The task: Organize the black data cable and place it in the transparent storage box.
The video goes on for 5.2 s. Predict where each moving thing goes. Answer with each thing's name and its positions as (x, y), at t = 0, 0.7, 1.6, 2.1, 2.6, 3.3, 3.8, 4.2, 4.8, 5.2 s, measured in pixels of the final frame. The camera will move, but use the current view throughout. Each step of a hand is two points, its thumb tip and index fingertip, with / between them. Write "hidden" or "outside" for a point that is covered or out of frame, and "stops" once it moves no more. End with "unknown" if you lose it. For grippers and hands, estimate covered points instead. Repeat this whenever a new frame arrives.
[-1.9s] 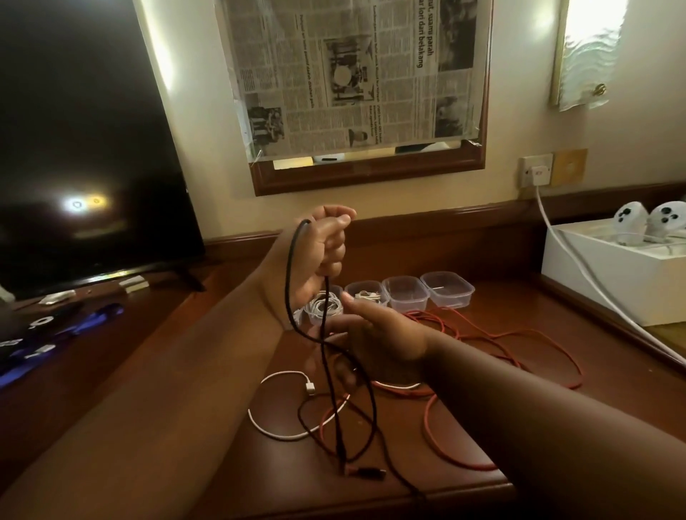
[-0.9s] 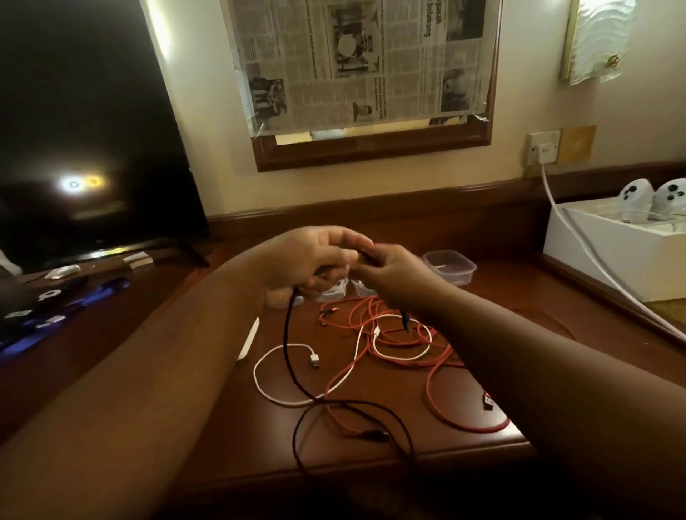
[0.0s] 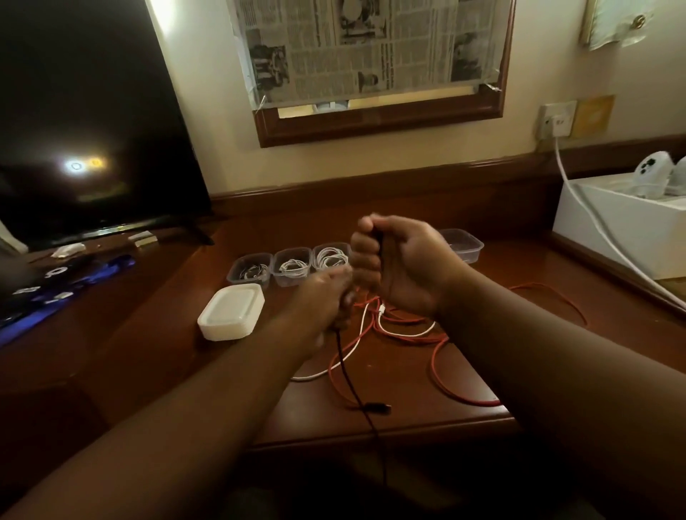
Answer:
black data cable: (340, 343) (381, 263) (360, 252) (390, 278) (398, 233) (382, 274) (391, 256) (364, 271) (366, 323) (365, 349)
left hand: (357, 270)/(361, 283) (374, 266)/(383, 287) (352, 231)/(352, 253) (389, 284)/(393, 286) (366, 265)/(375, 270) (364, 250)/(367, 259) (371, 278)/(392, 279) (366, 320)/(377, 330) (376, 359)/(374, 378) (369, 350)/(369, 364)
right hand: (367, 222)/(367, 233) (400, 186)/(398, 213) (365, 221)/(384, 269) (382, 205)/(377, 244) (406, 185)/(390, 231) (365, 219)/(377, 284) (410, 196)/(375, 236) (334, 277)/(360, 304) (346, 328)/(379, 348) (345, 322)/(377, 365)

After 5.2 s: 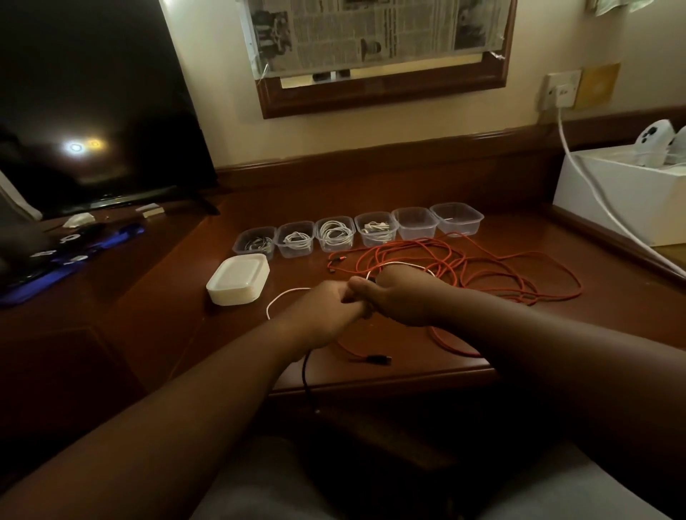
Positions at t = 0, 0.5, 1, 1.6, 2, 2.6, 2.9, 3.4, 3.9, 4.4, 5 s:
black data cable: (368, 300) (390, 271) (351, 247) (352, 240) (358, 217) (359, 226) (371, 224) (373, 209) (368, 200) (359, 212) (374, 211)
left hand: (371, 301)/(371, 314) (378, 235)/(383, 254) (343, 207)/(353, 226) (324, 212)/(334, 210) (331, 199)/(349, 206) (362, 246)/(369, 226) (342, 231)/(351, 218) (346, 221)/(348, 224) (361, 211)/(374, 211) (366, 234)/(374, 219) (360, 239)/(366, 228)
right hand: (349, 275)/(379, 316) (365, 209)/(384, 269) (349, 228)/(354, 244) (356, 213)/(357, 226) (365, 189)/(371, 209) (370, 214)/(370, 210) (382, 206)/(395, 213) (381, 187)/(389, 207) (377, 183)/(381, 200) (367, 198)/(372, 215) (385, 208)/(378, 223)

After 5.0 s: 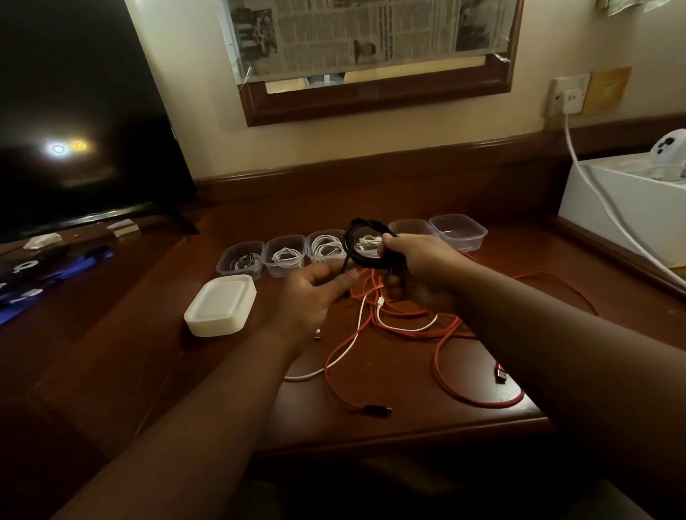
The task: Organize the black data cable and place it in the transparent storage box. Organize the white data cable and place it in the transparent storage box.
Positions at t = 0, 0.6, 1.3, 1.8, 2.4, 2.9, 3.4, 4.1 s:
black data cable: (371, 243) (348, 239) (349, 250) (359, 257) (415, 222) (409, 234) stops
white data cable: (356, 337) (356, 337) (356, 337) (356, 337) (356, 337) (356, 337) (356, 337) (369, 299)
left hand: (355, 276)/(362, 263) (341, 247)/(347, 236) (345, 249)/(339, 236) (346, 241)/(348, 237) (393, 229)/(393, 224) (408, 241)/(405, 237) (384, 302)/(377, 295) (376, 333)/(388, 322)
right hand: (384, 237)/(375, 255) (356, 233)/(348, 246) (350, 246)/(348, 255) (369, 244)/(363, 250) (420, 211)/(425, 209) (407, 224)/(420, 221) (406, 256)/(410, 258) (411, 334)/(413, 326)

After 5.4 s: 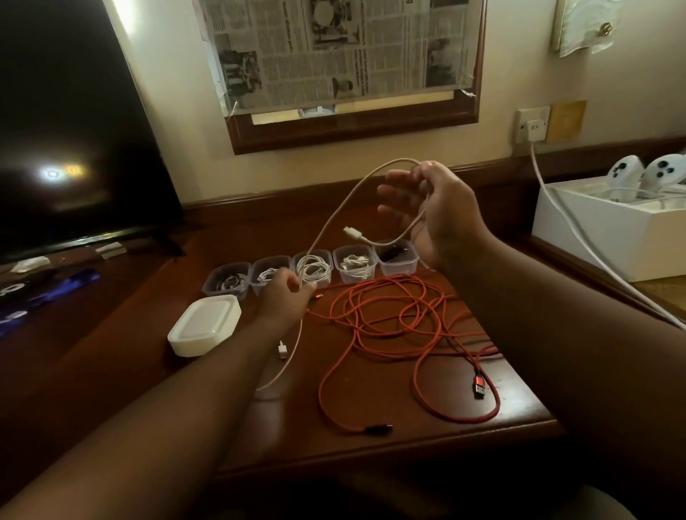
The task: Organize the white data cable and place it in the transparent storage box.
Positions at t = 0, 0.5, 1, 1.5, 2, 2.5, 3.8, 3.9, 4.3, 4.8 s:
white data cable: (338, 209) (330, 237) (360, 272) (295, 303) (315, 318) (345, 342) (289, 396) (299, 377) (366, 294) (353, 280)
left hand: (313, 281)/(302, 291) (284, 174)/(299, 203) (261, 179)/(279, 208) (311, 369)/(265, 396) (330, 274)/(340, 284) (340, 317)/(353, 320) (330, 307)/(331, 305) (329, 296)/(332, 299) (349, 301)/(364, 303) (328, 274)/(327, 278)
right hand: (423, 169)/(407, 173) (315, 272)/(320, 270) (329, 274)/(316, 303) (372, 277)/(365, 294) (348, 286)/(348, 304) (344, 217)/(327, 239) (320, 291)/(330, 323) (325, 269)/(330, 318) (352, 221)/(336, 262) (348, 231)/(347, 292)

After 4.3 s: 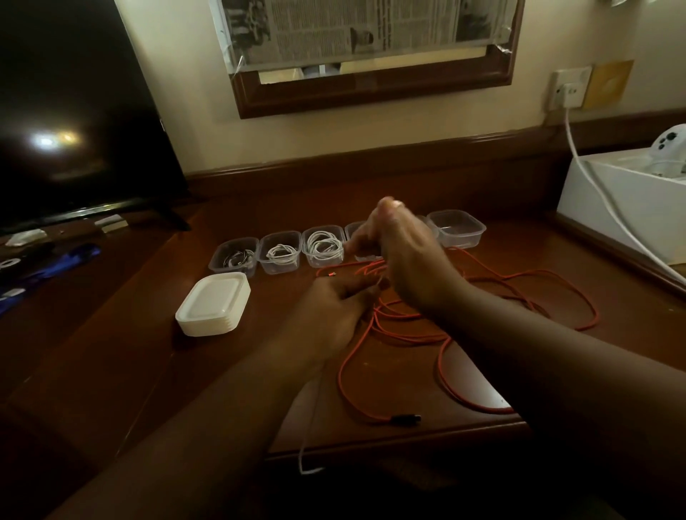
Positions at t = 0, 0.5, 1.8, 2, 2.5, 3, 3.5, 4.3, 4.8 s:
white data cable: (383, 273) (369, 259) (359, 300) (352, 282) (363, 256) (376, 278) stops
left hand: (377, 285)/(395, 287) (357, 255)/(354, 259) (377, 303)/(371, 283) (380, 290)/(370, 274) (370, 253)/(366, 261) (371, 264)/(368, 273) (368, 261)/(363, 270) (367, 256)/(367, 268) (354, 260)/(364, 254)
right hand: (386, 194)/(365, 241) (381, 205)/(381, 276) (340, 263)/(360, 323) (346, 253)/(362, 307) (366, 231)/(364, 265) (382, 265)/(369, 275) (379, 258)/(367, 256) (369, 257)/(362, 259) (374, 252)/(373, 254)

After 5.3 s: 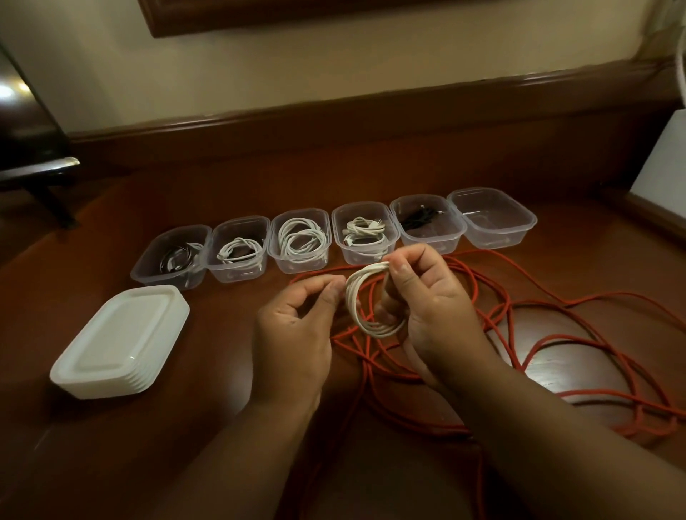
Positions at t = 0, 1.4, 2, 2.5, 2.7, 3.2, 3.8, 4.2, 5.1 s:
white data cable: (373, 298) (368, 302) (373, 300) (389, 279) (378, 274) (361, 280) (350, 294) (356, 286) (386, 262)
left hand: (341, 280)/(347, 276) (381, 316)/(377, 278) (368, 314)/(346, 267) (363, 290)/(364, 289) (350, 280)/(354, 292) (342, 292)/(354, 285) (337, 287)/(345, 285) (358, 303)/(349, 272) (367, 257)/(368, 252)
right hand: (390, 258)/(388, 267) (367, 280)/(363, 281) (378, 271)/(376, 273) (410, 248)/(406, 256) (407, 247)/(389, 249) (374, 271)/(380, 269) (368, 285)/(373, 288) (378, 276)/(383, 279) (417, 240)/(409, 259)

